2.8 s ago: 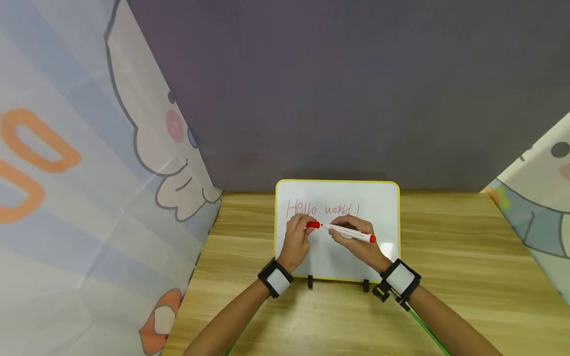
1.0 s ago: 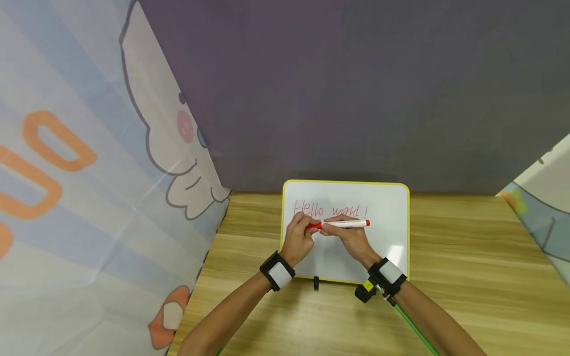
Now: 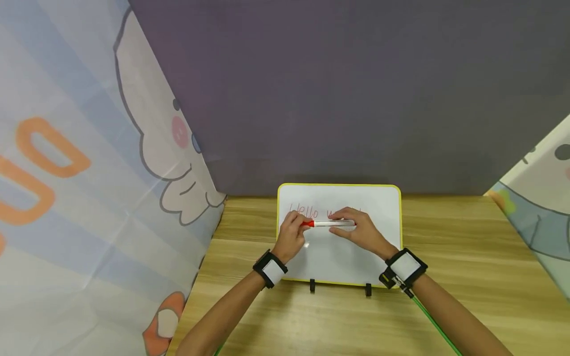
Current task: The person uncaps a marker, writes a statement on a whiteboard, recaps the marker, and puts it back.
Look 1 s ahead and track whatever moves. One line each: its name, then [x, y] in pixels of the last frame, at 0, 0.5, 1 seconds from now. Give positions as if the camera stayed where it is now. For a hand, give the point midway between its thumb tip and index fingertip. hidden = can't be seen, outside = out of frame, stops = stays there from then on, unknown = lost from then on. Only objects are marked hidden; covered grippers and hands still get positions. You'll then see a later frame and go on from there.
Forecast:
white marker with red end: [333, 223] [394, 204] hidden
red marker cap: [308, 223] [370, 187] hidden
left hand: [310, 226] [305, 214] unknown
right hand: [332, 227] [398, 207] unknown

